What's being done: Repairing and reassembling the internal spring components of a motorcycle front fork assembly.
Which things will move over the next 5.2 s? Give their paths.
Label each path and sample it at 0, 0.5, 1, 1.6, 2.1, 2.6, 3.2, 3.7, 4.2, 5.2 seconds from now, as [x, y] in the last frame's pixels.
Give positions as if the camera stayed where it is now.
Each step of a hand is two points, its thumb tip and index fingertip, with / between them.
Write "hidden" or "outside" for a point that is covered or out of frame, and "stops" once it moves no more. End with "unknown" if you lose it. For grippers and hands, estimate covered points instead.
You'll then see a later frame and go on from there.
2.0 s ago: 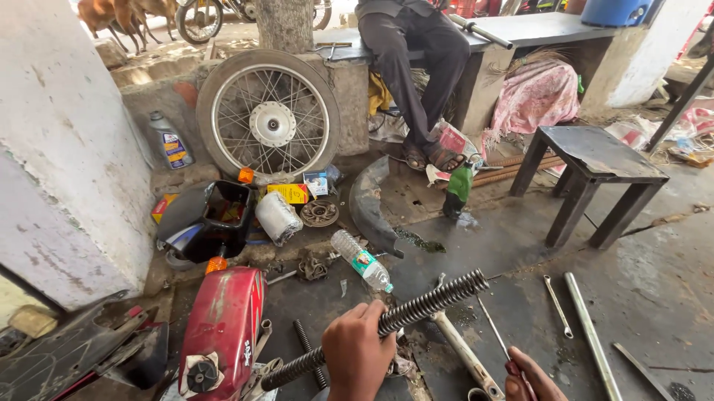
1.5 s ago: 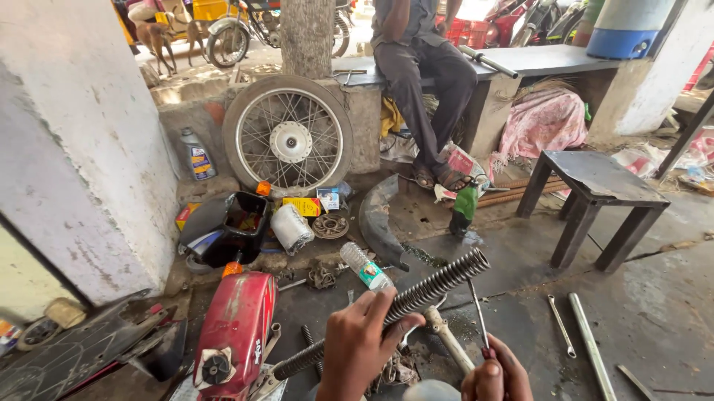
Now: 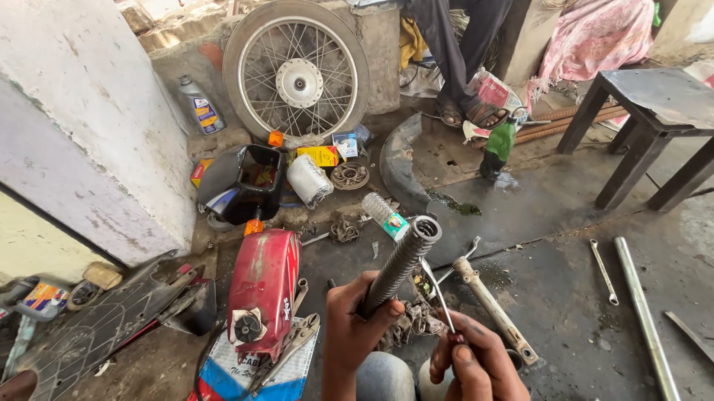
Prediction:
long metal coil spring: [393, 274] [396, 294] [403, 302] [401, 301] [400, 291] [403, 293] [393, 289] [397, 295] [397, 297] [388, 290]
red-handled screwdriver: [448, 319] [472, 332] [473, 338] [464, 356] [488, 334] [493, 331] [490, 336] [482, 342] [483, 339] [497, 336]
left hand: [406, 301]/[393, 286] [393, 322]/[407, 309] [398, 329]/[411, 319] [415, 313]/[408, 296] [408, 308]/[401, 293] [411, 311]/[400, 296] [399, 314]/[391, 299] [406, 312]/[394, 295] [410, 313]/[393, 296] [394, 307]/[375, 293]
right hand: [462, 349]/[455, 320] [486, 364]/[474, 327] [488, 368]/[474, 330] [481, 381]/[469, 350] [507, 360]/[492, 332] [515, 357]/[500, 328] [510, 365]/[493, 333] [502, 369]/[488, 336] [502, 366]/[491, 337] [515, 366]/[503, 336]

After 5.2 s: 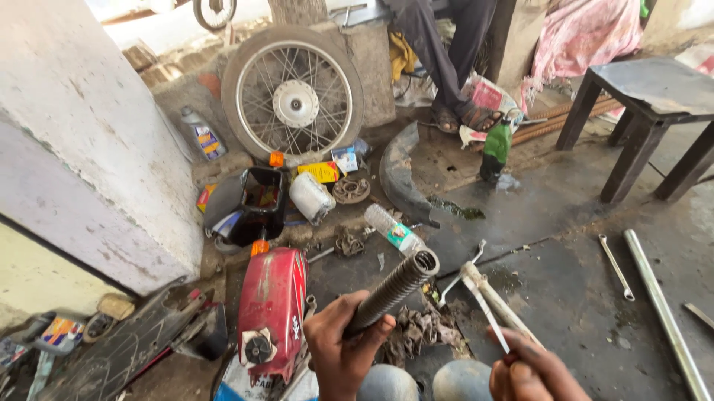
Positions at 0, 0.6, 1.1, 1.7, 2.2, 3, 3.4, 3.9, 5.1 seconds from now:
long metal coil spring: [385, 296] [386, 298] [386, 300] [385, 300] [384, 301] [350, 288] [364, 291] [371, 296] [369, 304]
red-handled screwdriver: [500, 336] [478, 348] [470, 344] [476, 339] [485, 331] [479, 326] [460, 338] [446, 329] [472, 329]
left hand: [391, 312]/[373, 300] [393, 311]/[375, 298] [397, 311]/[377, 298] [396, 309]/[372, 293] [396, 309]/[371, 292] [364, 301]/[348, 288] [376, 303]/[360, 293] [384, 302]/[365, 294] [382, 307]/[355, 294]
right hand: [520, 366]/[506, 336] [502, 368]/[491, 339] [489, 365]/[478, 339] [495, 364]/[485, 338] [508, 354]/[495, 330] [486, 346]/[484, 319] [465, 360]/[471, 332] [456, 355]/[460, 330] [481, 355]/[484, 329]

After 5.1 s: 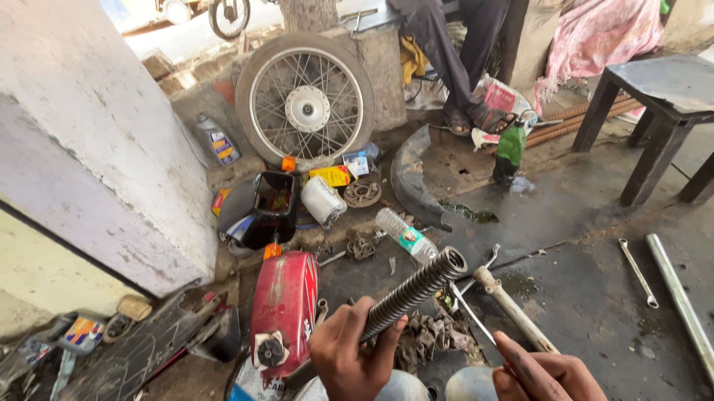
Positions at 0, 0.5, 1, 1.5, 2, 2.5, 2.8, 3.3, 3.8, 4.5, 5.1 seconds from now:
long metal coil spring: [387, 311] [391, 306] [385, 304] [387, 308] [389, 310] [390, 313] [390, 310] [366, 312] [382, 307] [385, 311] [381, 314]
red-handled screwdriver: [491, 339] [500, 320] [500, 340] [486, 350] [478, 351] [483, 349] [485, 338] [528, 301] [482, 350] [473, 339] [502, 317]
left hand: [400, 314]/[374, 301] [396, 317]/[373, 305] [392, 314]/[372, 304] [397, 315]/[375, 303] [399, 315]/[376, 304] [399, 318]/[377, 307] [399, 319]/[376, 308] [384, 322]/[367, 310] [392, 316]/[370, 305] [398, 316]/[371, 303] [392, 319]/[363, 304]
right hand: [501, 365]/[503, 339] [511, 347]/[517, 320] [504, 367]/[510, 339] [493, 377]/[497, 347] [485, 371]/[488, 345] [490, 370]/[494, 345] [492, 358]/[496, 332] [538, 343]/[537, 310] [494, 381]/[491, 351] [486, 369]/[484, 337] [509, 348]/[514, 315]

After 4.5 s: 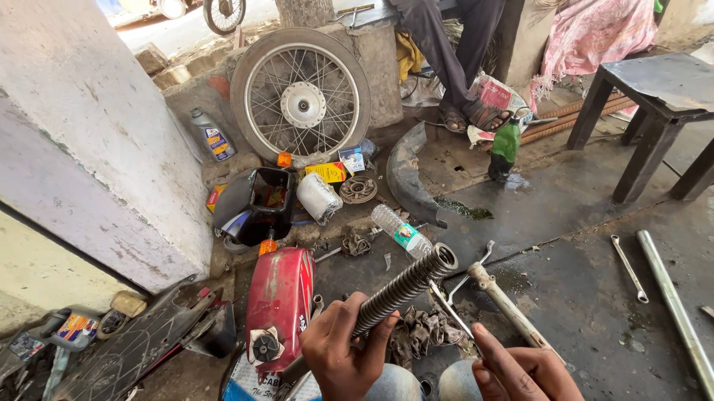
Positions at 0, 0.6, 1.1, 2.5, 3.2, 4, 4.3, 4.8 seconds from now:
long metal coil spring: [382, 304] [377, 307] [367, 296] outside outside outside outside outside
red-handled screwdriver: [469, 332] [497, 310] [520, 315] [441, 361] [460, 380] [460, 374] [456, 386] outside
dirty crumpled rag: [425, 332] [425, 332] [425, 332] [425, 332] [451, 330] [446, 325] stops
left hand: [394, 309]/[367, 296] [389, 312]/[359, 297] [376, 305]/[356, 299] outside/[188, 394] [438, 344]/[431, 328] [434, 342]/[432, 332] [435, 343]/[432, 333] [437, 348]/[434, 336]
right hand: [481, 362]/[480, 330] [504, 341]/[509, 308] [539, 343]/[530, 313] [452, 375]/[451, 366] [470, 392]/[470, 386] [468, 386]/[460, 392] [463, 392]/[459, 400] outside

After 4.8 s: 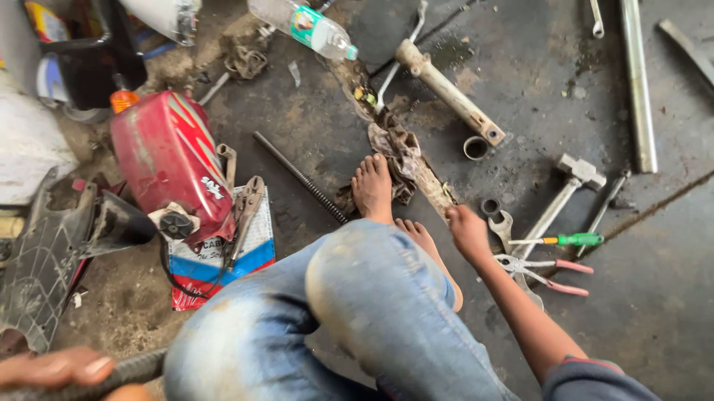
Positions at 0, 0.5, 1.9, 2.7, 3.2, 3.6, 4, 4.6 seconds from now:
long metal coil spring: [73, 384] [79, 266] [20, 317] [14, 306] [28, 306] [50, 300] [57, 308] [55, 319]
red-handled screwdriver: [451, 216] [408, 196] [302, 223] [335, 215] [317, 223] [305, 237] [301, 212] [369, 228]
left hand: [380, 166]/[375, 155] [112, 256]/[68, 254] [57, 302]/outside [48, 300]/outside [69, 299]/outside [89, 298]/[28, 289] [83, 331]/[48, 305] [62, 367]/[67, 305]
right hand: [451, 209]/[448, 210] [410, 212]/[399, 195] [327, 240]/[319, 203] [358, 234]/[354, 198] [343, 242]/[336, 205] [329, 254]/[321, 214] [327, 235]/[321, 193] [400, 230]/[378, 203]

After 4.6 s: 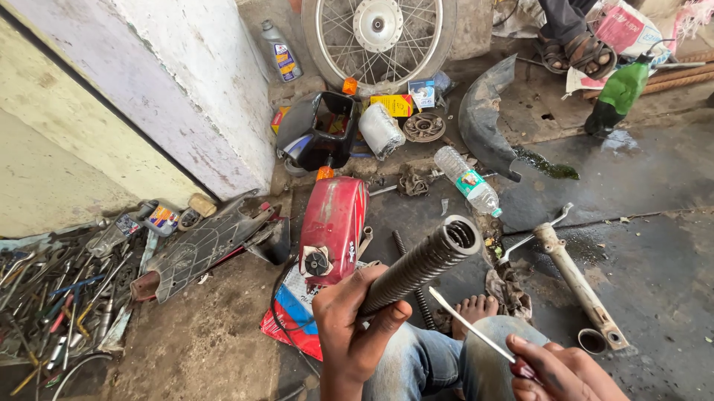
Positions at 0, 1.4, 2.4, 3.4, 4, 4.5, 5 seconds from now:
long metal coil spring: [402, 278] [404, 295] [402, 295] [388, 282] [391, 285] stops
red-handled screwdriver: [500, 351] [518, 327] [498, 349] [501, 326] [499, 332] [506, 326] [498, 334]
left hand: [410, 301]/[394, 276] [419, 314]/[394, 285] [422, 304]/[385, 273] [405, 289]/[368, 268] [410, 290]/[370, 266] [408, 293]/[374, 270] [411, 296]/[374, 270]
right hand: [527, 368]/[519, 334] [531, 342]/[531, 318] [530, 361]/[524, 337] [523, 344]/[521, 321] [517, 344]/[516, 324] [525, 330]/[527, 320] [518, 356]/[513, 331]

